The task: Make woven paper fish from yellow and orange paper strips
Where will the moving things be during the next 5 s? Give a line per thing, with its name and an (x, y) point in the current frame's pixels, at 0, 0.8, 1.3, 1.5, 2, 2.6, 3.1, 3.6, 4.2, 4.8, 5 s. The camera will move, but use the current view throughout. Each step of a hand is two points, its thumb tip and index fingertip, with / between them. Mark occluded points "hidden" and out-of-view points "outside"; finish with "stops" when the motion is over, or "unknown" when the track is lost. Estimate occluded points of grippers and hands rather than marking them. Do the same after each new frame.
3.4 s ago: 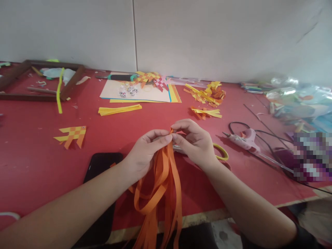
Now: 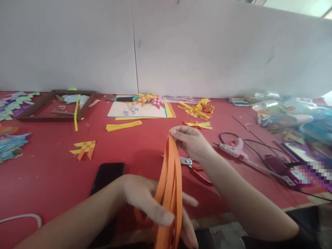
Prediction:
bunch of long orange paper strips: (170, 190) (153, 185) (151, 187) (153, 188) (154, 187) (153, 187) (152, 187) (152, 187) (150, 186) stops
left hand: (184, 206)/(202, 212) (167, 149)/(165, 151) (165, 148)/(163, 151) (165, 149)/(164, 149) (166, 148)/(164, 148) (165, 148)/(161, 148) (166, 149)/(163, 149) stops
right hand: (171, 129)/(172, 133) (167, 147)/(166, 147) (169, 149)/(171, 145) (169, 148)/(168, 145) (170, 147)/(166, 144) (169, 148)/(168, 143) (168, 148)/(171, 150) (168, 148)/(171, 148) (166, 150)/(171, 152) (170, 148)/(168, 147) (170, 148)/(169, 149)

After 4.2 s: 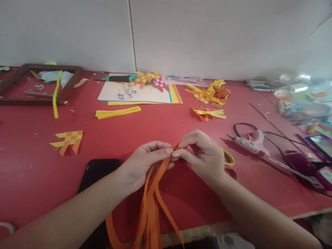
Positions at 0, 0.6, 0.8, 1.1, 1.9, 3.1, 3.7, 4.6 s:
bunch of long orange paper strips: (151, 197) (150, 196) (148, 196) (149, 197) (150, 198) (148, 199) (146, 197) (145, 200)
left hand: (174, 150)/(170, 150) (173, 146)/(168, 147) (175, 148)/(170, 149) (173, 147)/(172, 146) (171, 145)/(171, 145) (173, 145)/(174, 145) (167, 140)/(170, 141) (172, 146)/(172, 144)
right hand: (173, 147)/(180, 150) (178, 145)/(176, 144) (178, 145)/(178, 146) (180, 144)/(179, 147) (181, 143)/(180, 144) (177, 144)/(176, 142) (178, 145)/(177, 145) (175, 144)/(174, 141)

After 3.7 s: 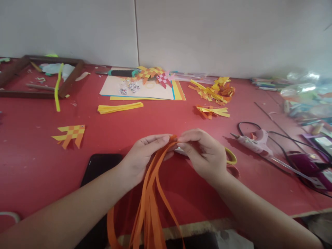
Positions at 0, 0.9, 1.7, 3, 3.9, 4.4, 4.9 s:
bunch of long orange paper strips: (149, 192) (148, 194) (149, 193) (150, 194) (152, 190) (169, 181) (162, 188)
left hand: (171, 136)/(173, 138) (176, 143)/(176, 140) (173, 139)/(170, 137) (172, 140)/(169, 138) (179, 145)/(174, 148) (178, 167)/(185, 143) (182, 131)/(176, 133)
right hand: (181, 141)/(180, 142) (179, 141)/(177, 137) (176, 150)/(177, 127) (179, 157)/(174, 126) (189, 137)/(187, 138) (201, 125)/(200, 127) (194, 109)/(195, 117)

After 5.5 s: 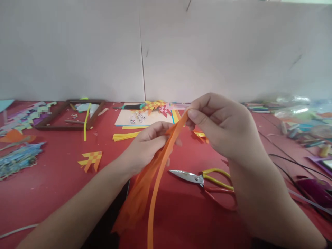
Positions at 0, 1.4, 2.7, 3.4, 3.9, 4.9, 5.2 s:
bunch of long orange paper strips: (153, 169) (166, 163) (174, 162) (178, 152) (181, 135) (188, 146) (189, 151)
left hand: (172, 140)/(176, 134) (167, 125)/(167, 141) (186, 154)/(179, 145) (181, 164)/(193, 161) (169, 159)/(168, 165) (164, 163)/(185, 168) (173, 165)/(185, 169)
right hand: (189, 111)/(190, 117) (193, 110)/(195, 119) (198, 106)/(198, 113) (213, 96)/(212, 106) (243, 86)/(242, 89) (240, 86)/(243, 92) (241, 84)/(245, 90)

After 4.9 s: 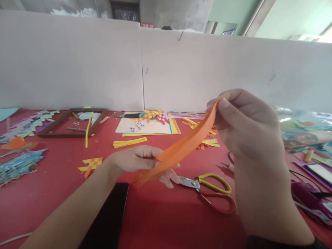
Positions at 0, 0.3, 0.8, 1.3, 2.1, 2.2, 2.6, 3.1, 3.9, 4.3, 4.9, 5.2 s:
bunch of long orange paper strips: (182, 148) (183, 152) (181, 147) (174, 140) (178, 135) (178, 134) (174, 147) (157, 189) (161, 193) stops
left hand: (162, 164)/(180, 168) (169, 166)/(180, 170) (168, 162)/(182, 164) (162, 150)/(174, 164) (164, 151)/(175, 156) (164, 151)/(175, 156) (150, 187)/(161, 170) (174, 144)/(169, 145) (177, 151)/(168, 150) (173, 147)/(168, 146) (175, 148)/(173, 148) (181, 150)/(170, 148)
right hand: (217, 101)/(218, 106) (218, 100)/(220, 105) (221, 98)/(223, 102) (218, 99)/(218, 101) (221, 98)/(219, 99) (222, 99)/(219, 99) (206, 106)/(206, 112) (174, 137)/(175, 144) (175, 136)/(176, 143) (179, 137)/(173, 129) (178, 143)/(173, 136) (178, 141)/(180, 139)

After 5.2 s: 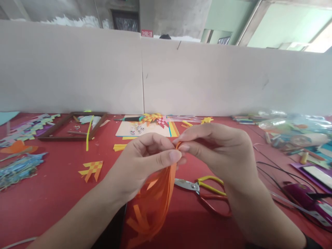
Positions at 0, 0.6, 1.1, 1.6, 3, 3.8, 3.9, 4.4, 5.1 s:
bunch of long orange paper strips: (162, 190) (159, 182) (160, 180) (153, 166) (152, 138) (150, 145) (150, 147) (149, 144) (151, 142)
left hand: (181, 152)/(171, 151) (179, 149)/(170, 144) (178, 148)/(169, 145) (150, 124)/(146, 128) (125, 112)/(121, 114) (124, 111)/(119, 114) (125, 111)/(121, 113) (130, 112)/(125, 115) (140, 116)/(132, 120)
right hand: (178, 144)/(180, 142) (179, 145)/(172, 127) (186, 147)/(169, 131) (154, 149)/(155, 152) (170, 154)/(174, 160) (166, 164)/(165, 160) (165, 166)/(162, 157) (149, 159)/(147, 146) (150, 146)/(150, 128)

